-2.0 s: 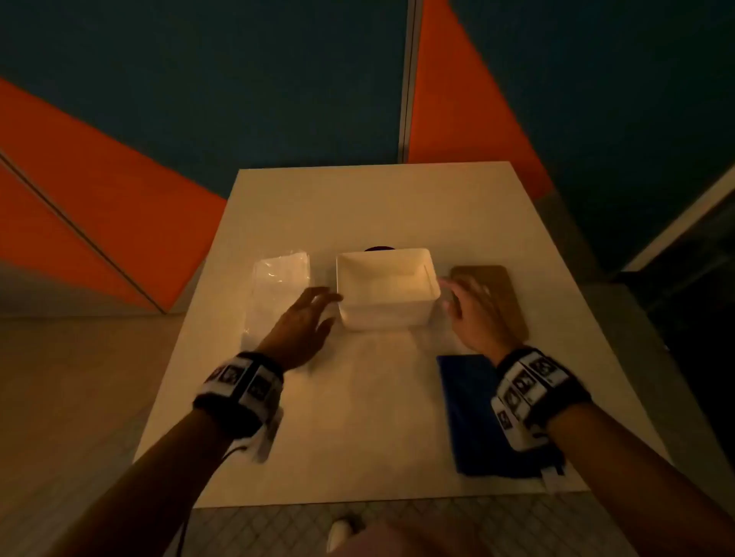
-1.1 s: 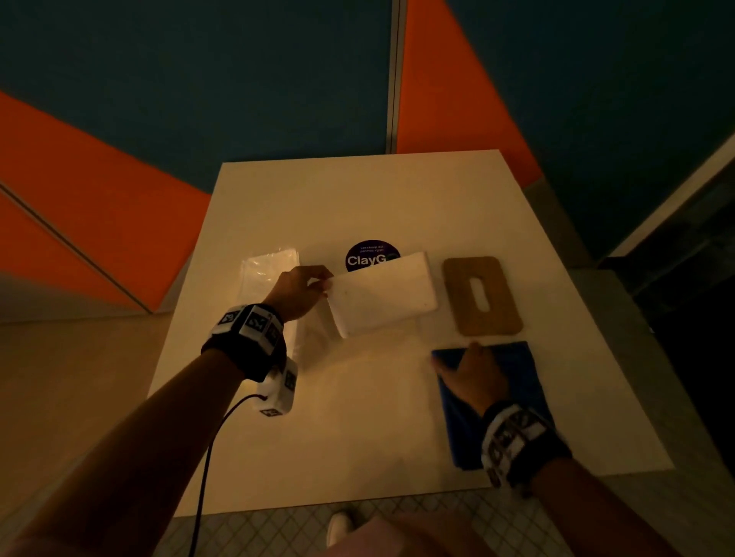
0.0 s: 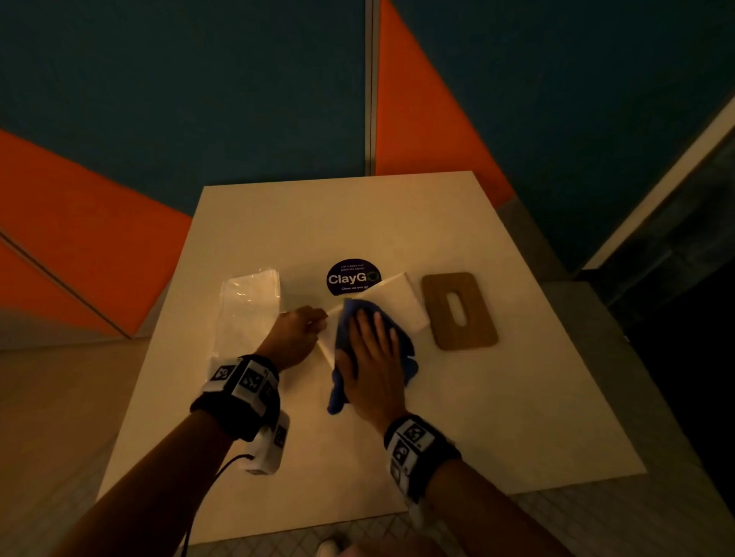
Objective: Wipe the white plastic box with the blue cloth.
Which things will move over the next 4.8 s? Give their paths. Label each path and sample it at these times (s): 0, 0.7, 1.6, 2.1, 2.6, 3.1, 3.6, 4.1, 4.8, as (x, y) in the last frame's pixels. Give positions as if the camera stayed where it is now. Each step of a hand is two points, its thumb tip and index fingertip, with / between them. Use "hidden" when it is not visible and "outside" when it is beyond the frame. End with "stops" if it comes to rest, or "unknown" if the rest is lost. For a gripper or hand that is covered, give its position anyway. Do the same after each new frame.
white plastic box: (377, 316) (367, 330) (360, 296) (362, 283) (380, 316) (366, 289) (355, 288) (364, 303) (349, 269)
blue cloth: (370, 350) (405, 321) (430, 325) (416, 292) (453, 338) (415, 311) (432, 271) (439, 306) (412, 319)
left hand: (320, 320)/(327, 320) (313, 322)/(322, 325) (391, 364)/(370, 263) (397, 318)/(351, 252) (377, 376)/(365, 282) (368, 356)/(361, 260) (346, 348)/(299, 252) (337, 369)/(312, 270) (373, 329)/(365, 267)
right hand: (342, 343)/(349, 325) (384, 304)/(403, 287) (411, 255)/(405, 281) (383, 285)/(411, 244) (411, 245)/(397, 269) (401, 232)/(418, 241) (413, 247)/(420, 210) (435, 220)/(413, 234) (429, 233)/(424, 214)

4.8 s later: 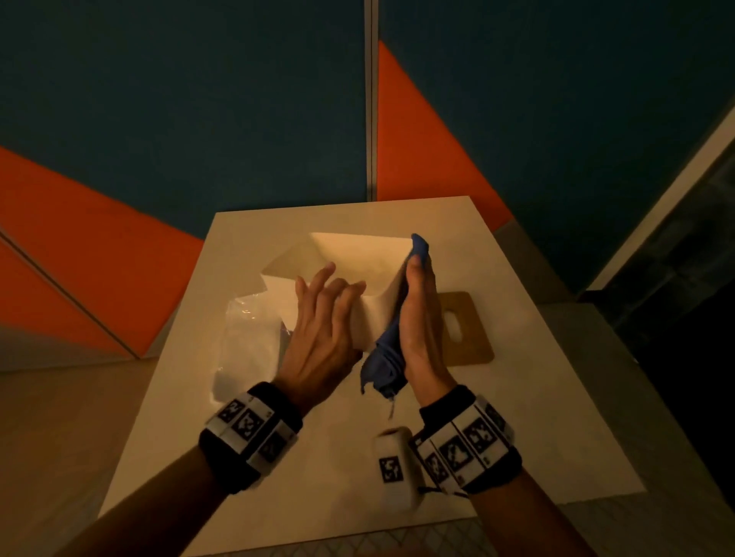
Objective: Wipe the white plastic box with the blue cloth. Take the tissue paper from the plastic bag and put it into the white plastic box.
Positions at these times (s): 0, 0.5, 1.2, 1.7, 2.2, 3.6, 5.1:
white plastic box: (341, 285) (389, 330) (370, 310) (370, 312) (367, 310) (348, 319) (348, 319)
blue cloth: (394, 327) (463, 348) (423, 326) (449, 339) (499, 385) (433, 412) (433, 412)
clear plastic bag: (247, 347) (247, 347) (247, 347) (247, 347) (247, 347) (147, 325) (211, 327)
left hand: (366, 342)/(357, 284) (374, 382)/(349, 331) (333, 307)/(347, 328) (319, 325)/(325, 325) (329, 319)/(324, 320) (193, 348)/(194, 354) (244, 362)/(224, 358)
right hand: (413, 252)/(412, 236) (415, 254)/(394, 275) (424, 261)/(444, 268) (480, 284)/(472, 292) (533, 347)/(529, 354) (260, 316)/(262, 319) (248, 316)/(233, 316)

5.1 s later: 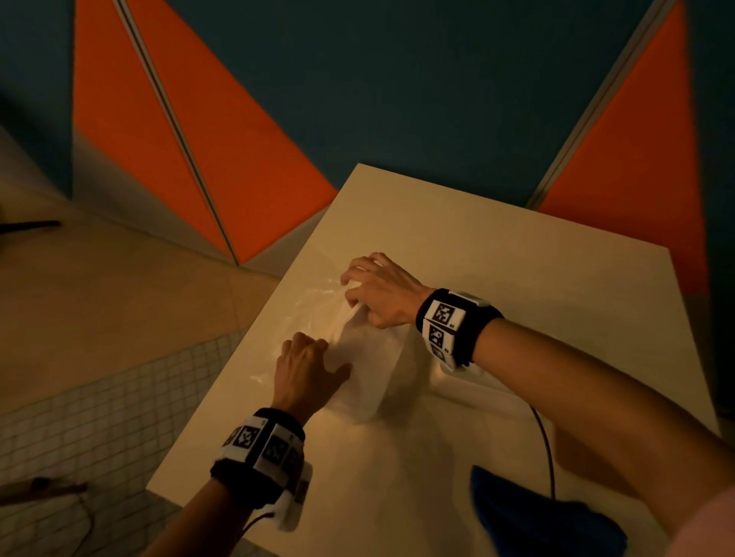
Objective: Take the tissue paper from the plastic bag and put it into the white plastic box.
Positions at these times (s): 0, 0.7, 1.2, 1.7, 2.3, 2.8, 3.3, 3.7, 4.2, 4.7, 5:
stack of white tissues: (362, 345) (360, 323) (365, 337) (509, 354) (492, 375) (494, 384) hidden hidden hidden (470, 390) (470, 390)
left hand: (349, 364)/(329, 345) (313, 348)/(316, 330) (314, 328)/(297, 291) (463, 340)/(475, 323) (451, 352)/(447, 350) (453, 372)/(459, 356) (340, 369)/(329, 349) (347, 370)/(319, 348) (351, 358)/(347, 349) (346, 356)/(317, 322) (331, 352)/(322, 332)
right hand: (369, 314)/(354, 304) (410, 317)/(412, 294) (416, 326)/(422, 310) (543, 359)/(554, 341) (519, 368)/(514, 351) (520, 389)/(518, 372) (387, 330)/(378, 320) (345, 326)/(333, 321) (367, 318)/(353, 307) (402, 325)/(397, 300) (410, 317)/(418, 292)

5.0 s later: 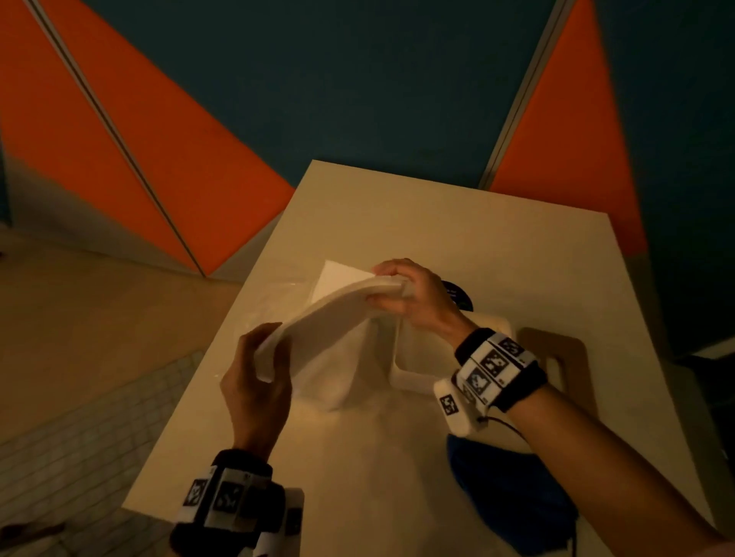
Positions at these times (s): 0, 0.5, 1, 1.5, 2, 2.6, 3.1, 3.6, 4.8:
stack of white tissues: (327, 319) (302, 279) (342, 311) (381, 346) (429, 327) (493, 337) (465, 337) (448, 353) hidden
left hand: (294, 340)/(282, 322) (237, 260)/(242, 255) (288, 282)/(294, 279) (338, 333)/(326, 315) (370, 347)/(385, 327) (461, 345)/(454, 323) (408, 316)/(414, 272) (410, 353)/(403, 342) (317, 361)/(295, 343)
right hand: (369, 299)/(375, 275) (375, 296)/(382, 288) (420, 279)/(415, 298) (417, 339)/(427, 303) (469, 328)/(464, 299) (514, 345)/(529, 326) (507, 340)/(512, 330) (483, 351)/(486, 334) (349, 300)/(345, 302)

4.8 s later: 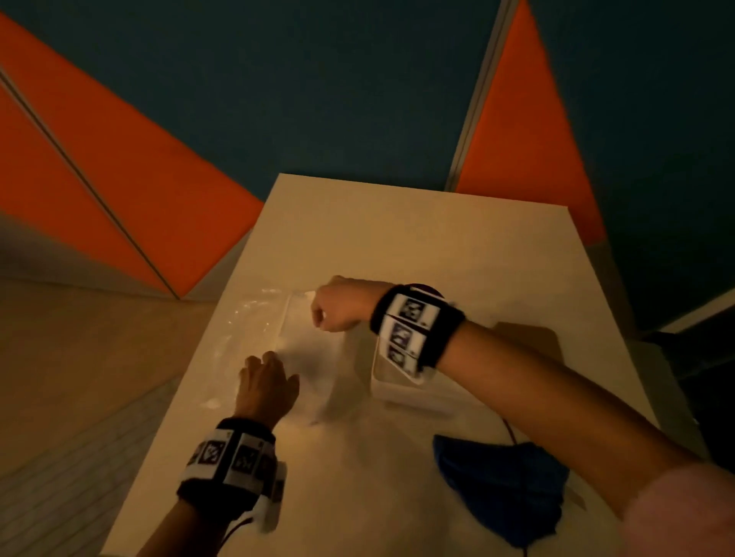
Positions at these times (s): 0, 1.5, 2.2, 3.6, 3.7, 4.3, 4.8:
stack of white tissues: (310, 356) (311, 347) (266, 314) (266, 429) (260, 420) (249, 381) (283, 354)
left hand: (297, 377)/(274, 361) (298, 372)/(295, 362) (223, 331)/(214, 325) (230, 397)/(224, 377) (253, 411)/(246, 402) (229, 397)/(241, 374) (266, 376)/(243, 353)
right hand: (323, 313)/(320, 315) (337, 315)/(319, 306) (333, 292)/(338, 275) (335, 389)/(323, 372) (336, 352)/(330, 343) (333, 358)/(317, 336) (336, 340)/(335, 319)

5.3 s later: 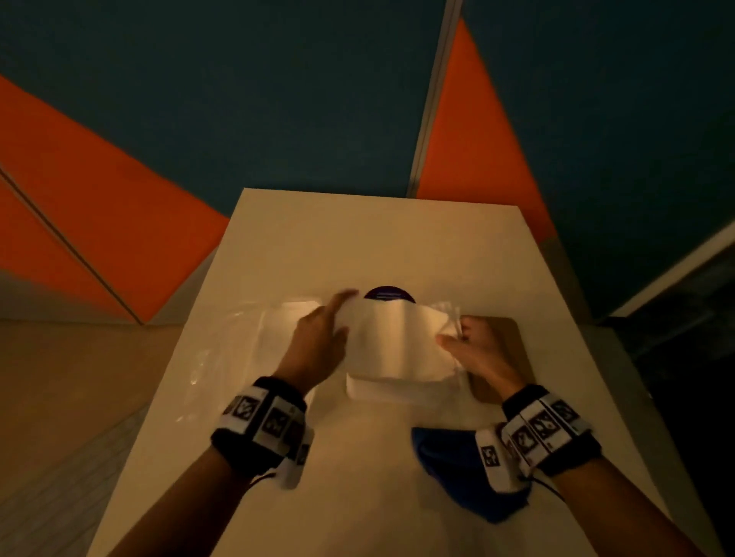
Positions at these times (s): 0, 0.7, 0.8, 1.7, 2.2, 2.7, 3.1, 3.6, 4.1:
stack of white tissues: (401, 340) (394, 348) (397, 349) (401, 356) (404, 360) (406, 360) (391, 358) stops
left hand: (346, 328)/(353, 289) (421, 367)/(411, 348) (424, 381)/(412, 360) (365, 354)/(365, 346) (373, 358)/(371, 348) (377, 364)/(369, 355) (313, 328)/(315, 320) (268, 383)/(247, 372) (272, 376)/(251, 371)
right hand: (434, 338)/(438, 332) (451, 352)/(453, 333) (449, 352)/(448, 333) (436, 372)/(430, 355) (438, 366)/(438, 363) (435, 366)/(435, 361) (408, 350)/(396, 342) (283, 343)/(276, 341) (301, 340)/(294, 335)

